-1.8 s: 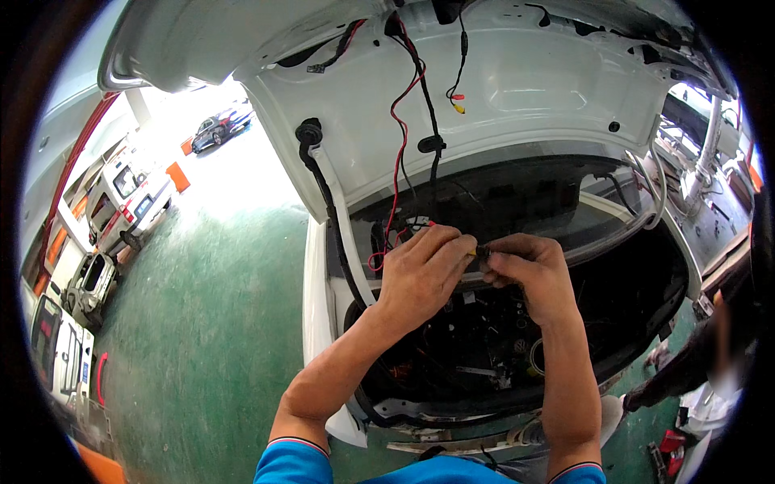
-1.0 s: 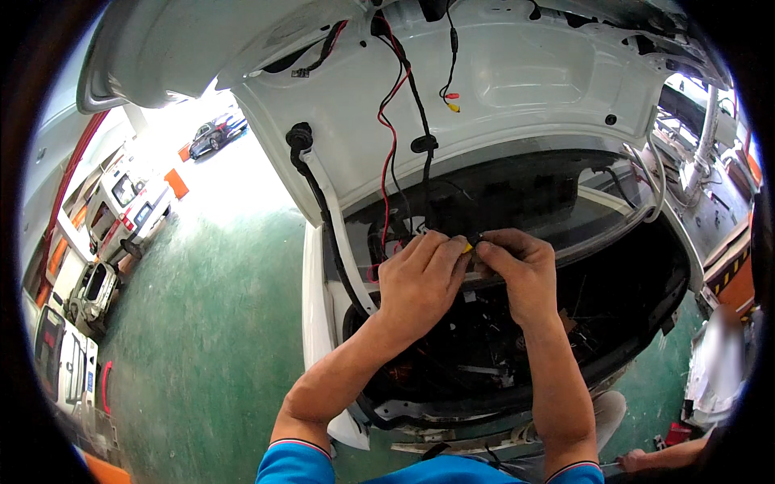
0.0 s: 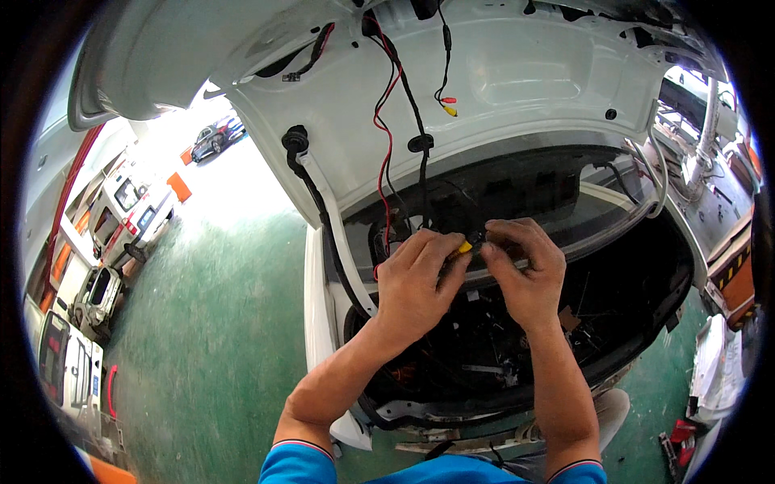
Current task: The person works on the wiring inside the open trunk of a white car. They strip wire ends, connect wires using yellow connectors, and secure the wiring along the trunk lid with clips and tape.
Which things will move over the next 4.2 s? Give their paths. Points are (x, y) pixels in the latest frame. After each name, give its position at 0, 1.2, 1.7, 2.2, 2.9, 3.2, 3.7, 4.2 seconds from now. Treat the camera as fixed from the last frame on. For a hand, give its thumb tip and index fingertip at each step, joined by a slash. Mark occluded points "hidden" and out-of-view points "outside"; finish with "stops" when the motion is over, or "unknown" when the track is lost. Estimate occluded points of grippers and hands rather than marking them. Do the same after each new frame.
cable with yellow RCA plug: (465, 247) (482, 252) (459, 252) (475, 260) (472, 256) (477, 258) (458, 251) (481, 259)
piece of black electrical tape: (477, 238) (494, 246) (491, 249) (489, 253) hidden hidden hidden (493, 253)
left hand: (464, 256)/(457, 240) (472, 262)/(473, 245) (462, 260)/(455, 244) (471, 267)/(466, 249) (470, 264)/(469, 243) (471, 267)/(473, 246) (463, 261)/(456, 241) (480, 263)/(478, 247)
right hand: (489, 245)/(491, 227) (501, 244)/(508, 241) (559, 232)/(555, 224) (499, 261)/(502, 238) (494, 254)/(499, 243) (494, 258)/(501, 249) (556, 215)/(551, 206) (498, 266)/(493, 258)

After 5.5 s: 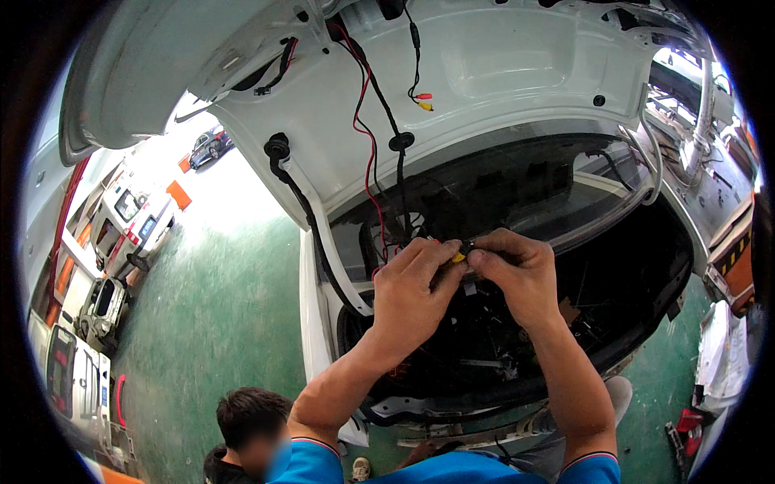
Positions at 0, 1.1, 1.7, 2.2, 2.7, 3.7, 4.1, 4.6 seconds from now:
cable with yellow RCA plug: (458, 258) (462, 271) (456, 267) (455, 265) (454, 270) (452, 279) (456, 280) (457, 290)
piece of black electrical tape: (467, 248) hidden hidden hidden hidden hidden hidden (469, 286)
left hand: (462, 265)/(454, 243) (454, 277)/(452, 266) (456, 277)/(454, 259) (450, 276)/(448, 261) (449, 282)/(446, 267) (446, 292)/(448, 270) (450, 292)/(451, 272) (449, 297)/(453, 281)
right hand: (474, 256)/(471, 248) (478, 271)/(481, 260) (479, 272)/(476, 260) (481, 271)/(477, 258) (472, 279)/(479, 270) (476, 287)/(475, 276) (478, 289)/(485, 285) (483, 275)/(489, 264)

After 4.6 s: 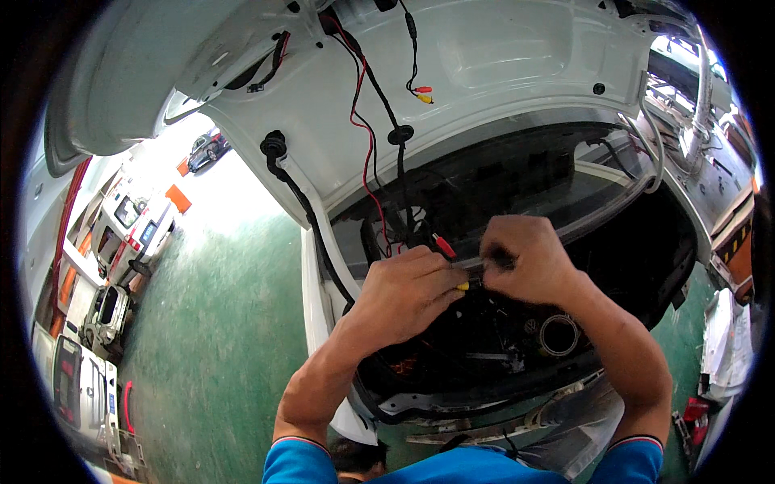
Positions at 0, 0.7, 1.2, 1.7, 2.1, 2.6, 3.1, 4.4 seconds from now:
cable with yellow RCA plug: (463, 286) (462, 278) (464, 290) (458, 283) (465, 288) (462, 294) (463, 296) (455, 272)
piece of black electrical tape: (475, 281) (475, 279) (475, 278) (475, 283) (475, 286) (476, 289) hidden (467, 262)
right hand: (490, 269)/(494, 257) (485, 287)/(491, 280) (485, 279)/(496, 267) (491, 291)/(487, 273) (491, 290)/(489, 279) (489, 294)/(486, 280) (486, 299)/(487, 287) (470, 271)/(467, 261)

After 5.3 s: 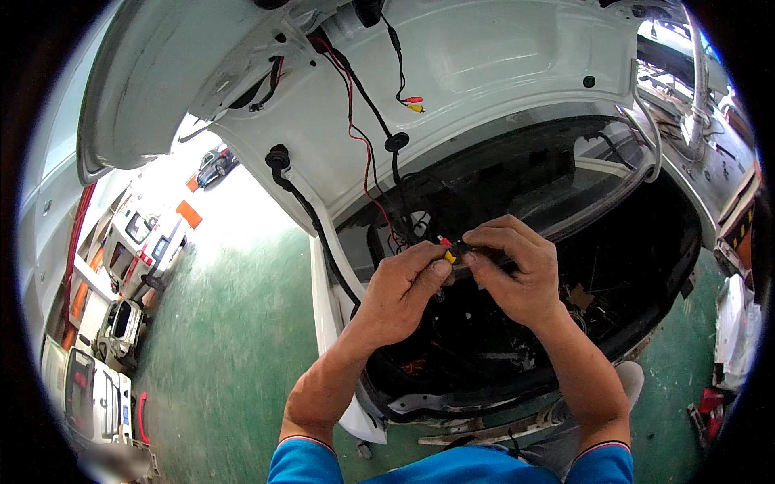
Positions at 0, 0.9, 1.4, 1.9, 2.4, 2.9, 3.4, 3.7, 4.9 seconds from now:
cable with yellow RCA plug: (449, 257) (445, 259) (450, 269) (455, 272) (450, 268) (445, 269) (436, 266) stops
piece of black electrical tape: (460, 248) (460, 255) hidden hidden hidden hidden (449, 263) hidden hidden
left hand: (449, 262)/(450, 264) (444, 273)/(438, 252) (444, 282)/(443, 262) (449, 282)/(447, 264) (444, 279)/(442, 262) (444, 278)/(440, 262) (437, 275)/(430, 263) (438, 280)/(431, 267) (433, 275)/(427, 276)
right hand: (472, 255)/(472, 237) (465, 262)/(460, 246) (464, 271)/(460, 257) (467, 273)/(463, 258) (466, 269)/(461, 253) (461, 269)/(457, 254) (454, 271)/(447, 248) (452, 271)/(445, 254) (444, 270)/(439, 257)

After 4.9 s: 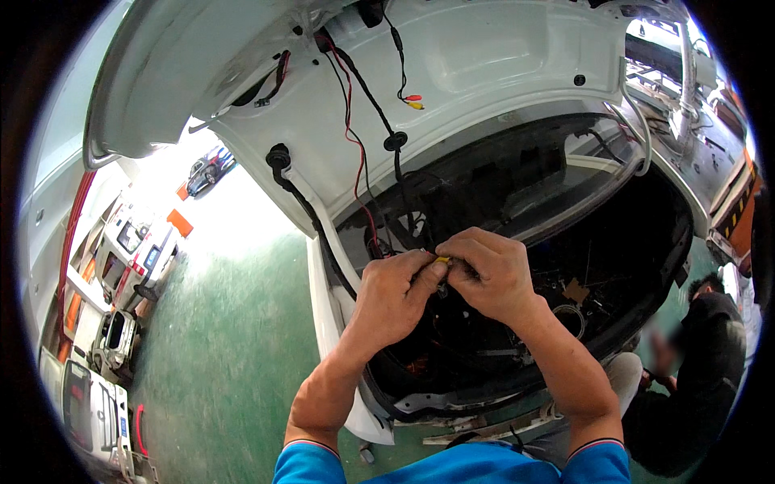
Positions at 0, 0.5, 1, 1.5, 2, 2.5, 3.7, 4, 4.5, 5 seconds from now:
cable with yellow RCA plug: (443, 259) (431, 262) (454, 262) (451, 246) (450, 225) (436, 228) (406, 254) (423, 253) (425, 184) (425, 184)
piece of black electrical tape: hidden (516, 204) (552, 257) hidden hidden hidden hidden hidden hidden hidden
red and black wire pair: (362, 172) (362, 172) (362, 172) (362, 172) (362, 172) (362, 172) (362, 172) (362, 172) (377, 115) (364, 136)
left hand: (441, 266)/(434, 268) (432, 264)/(422, 267) (445, 270)/(439, 259) (452, 258)/(442, 240) (431, 246)/(426, 228) (418, 252)/(414, 239) (385, 276)/(374, 263) (416, 269)/(402, 258) (375, 98)/(350, 93) (347, 99)/(350, 98)
right hand: (451, 260)/(447, 248) (523, 207)/(519, 185) (555, 263)/(550, 242) (657, 353)/(651, 358) (592, 452)/(596, 455) (552, 306)/(550, 299) (525, 333)/(524, 330) (528, 327)/(530, 320) (523, 330)/(521, 322) (528, 332)/(528, 322)

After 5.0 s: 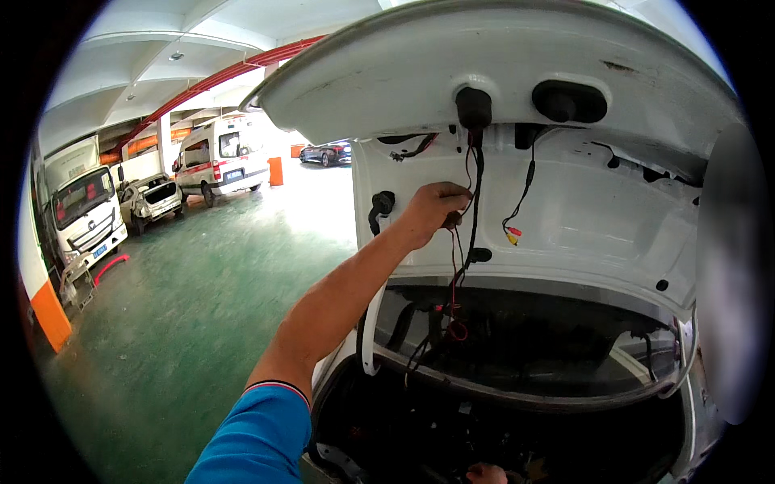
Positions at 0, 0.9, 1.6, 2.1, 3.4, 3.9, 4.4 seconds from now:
red and black wire pair: (457, 240) (459, 239) (467, 260) (459, 264) (452, 248) (450, 252) (468, 256)
left hand: (466, 197)/(469, 197) (477, 173)/(476, 180) (462, 268)/(461, 255) (456, 237)/(464, 233) (447, 215)/(460, 238) (451, 234)/(466, 250) (481, 242)/(498, 254)
right hand: (468, 473)/(475, 466) (468, 472)/(473, 464) (462, 475)/(464, 472) (461, 475)/(465, 471) (459, 475)/(463, 470) (454, 474)/(460, 469) (516, 386)/(542, 360)

